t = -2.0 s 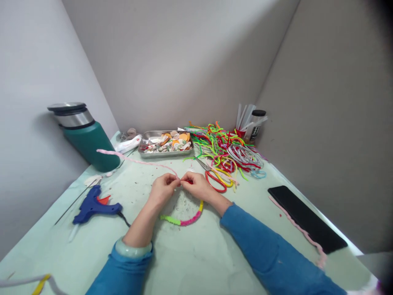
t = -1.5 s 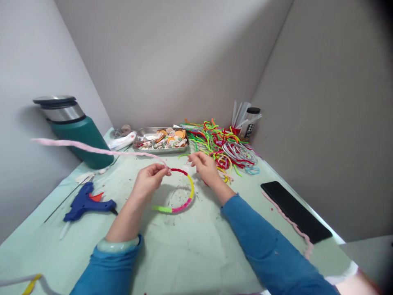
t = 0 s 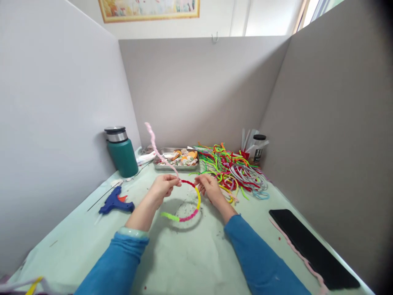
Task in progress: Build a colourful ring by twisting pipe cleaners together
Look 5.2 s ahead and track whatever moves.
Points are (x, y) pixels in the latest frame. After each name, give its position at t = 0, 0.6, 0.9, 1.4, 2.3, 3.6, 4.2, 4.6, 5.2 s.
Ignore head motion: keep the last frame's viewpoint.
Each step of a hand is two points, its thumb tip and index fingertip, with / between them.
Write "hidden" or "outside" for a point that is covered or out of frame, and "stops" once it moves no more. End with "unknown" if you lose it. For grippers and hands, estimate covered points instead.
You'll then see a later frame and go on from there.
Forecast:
multicoloured pipe cleaner ring: (193, 215) (192, 223) (192, 223) (192, 224) (192, 227) (192, 229) (191, 227) stops
long pale pink pipe cleaner: (157, 153) (164, 166) (161, 178) (154, 220) (178, 235) (176, 241) (170, 237) (158, 231) (160, 176)
left hand: (182, 179)/(179, 181) (186, 189)/(185, 188) (186, 189)/(184, 189) (183, 190)/(184, 192) (186, 186)/(181, 192) (182, 195)/(184, 195) (183, 192)/(185, 196) (183, 192)/(185, 186) (186, 189)/(182, 185)
right hand: (201, 176)/(196, 180) (190, 189)/(188, 190) (186, 190)/(185, 190) (187, 190)/(185, 192) (186, 192)/(185, 193) (185, 193)/(184, 195) (186, 190)/(185, 192) stops

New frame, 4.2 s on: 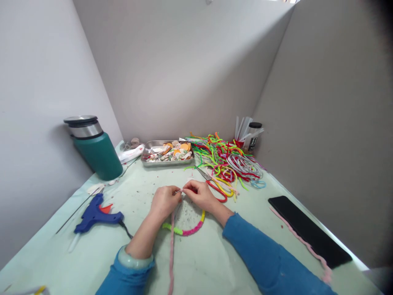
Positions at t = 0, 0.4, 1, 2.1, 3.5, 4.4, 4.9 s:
long pale pink pipe cleaner: (172, 246) (156, 242) (152, 177) (146, 201) (141, 195) (176, 247) (178, 248)
left hand: (181, 192)/(183, 195) (181, 192)/(182, 184) (185, 189)/(179, 184) (183, 188)/(181, 192) (180, 184)/(181, 189) (188, 191)/(181, 196) (185, 194)/(183, 195)

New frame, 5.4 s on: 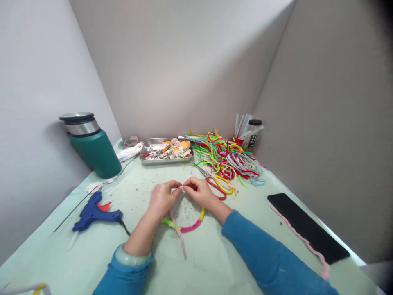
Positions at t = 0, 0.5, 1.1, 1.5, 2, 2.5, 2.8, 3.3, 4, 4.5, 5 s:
long pale pink pipe cleaner: (177, 228) (167, 166) (160, 175) (162, 181) (154, 180) (151, 186) (154, 183) (150, 223) (163, 226) (165, 174) (141, 200)
left hand: (181, 188)/(182, 186) (177, 184)/(179, 180) (184, 186)/(182, 191) (184, 188)/(182, 190) (183, 188)/(183, 188) (184, 187)/(182, 189) (181, 182)/(180, 190) (186, 187)/(180, 191) (182, 191)/(183, 194) (179, 189)/(183, 182) (180, 183)/(175, 196)

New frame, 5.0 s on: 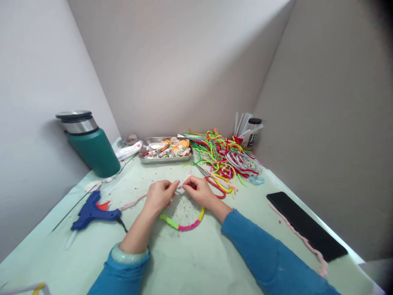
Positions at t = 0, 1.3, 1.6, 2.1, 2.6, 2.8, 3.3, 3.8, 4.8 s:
long pale pink pipe cleaner: (140, 199) (154, 176) (150, 185) (152, 179) (145, 195) (146, 198) (148, 215) (155, 225) (150, 182)
left hand: (179, 182)/(174, 195) (184, 189)/(181, 188) (184, 187)/(180, 190) (181, 184)/(180, 186) (180, 182)/(178, 189) (181, 182)/(178, 188) (184, 188)/(180, 190) (183, 188)/(181, 185) (180, 187)/(177, 190)

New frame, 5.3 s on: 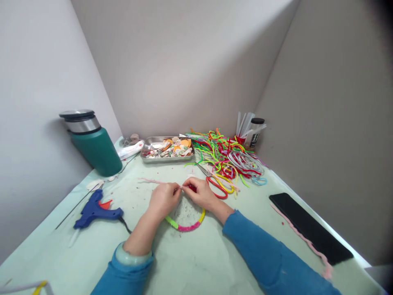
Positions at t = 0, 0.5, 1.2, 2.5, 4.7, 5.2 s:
long pale pink pipe cleaner: (154, 182) (163, 178) (165, 173) (162, 222) (165, 225) (163, 227)
left hand: (180, 189)/(179, 194) (185, 187)/(184, 194) (186, 186)/(184, 192) (187, 189)/(184, 191) (182, 189)/(182, 188) (178, 186)/(181, 191)

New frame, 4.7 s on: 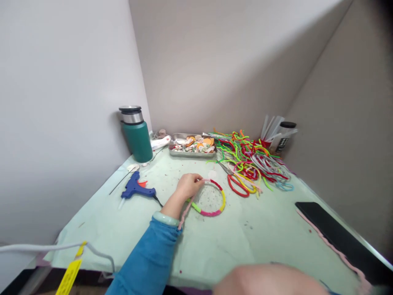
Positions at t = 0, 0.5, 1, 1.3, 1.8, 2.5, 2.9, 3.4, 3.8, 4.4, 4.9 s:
long pale pink pipe cleaner: (187, 210) (185, 210) (186, 210) (186, 210) (189, 206) (195, 190) (189, 162) (186, 170) (189, 163) (193, 160) (192, 164)
left hand: (204, 181)/(203, 181) (201, 177)/(203, 182) (202, 180)/(201, 182) (203, 182)/(202, 183) (201, 171)/(203, 176) (203, 168)/(204, 174) (202, 170)/(205, 172) (206, 177)/(204, 188) (207, 178)/(204, 186) (207, 180)/(205, 184) (207, 182)/(204, 180)

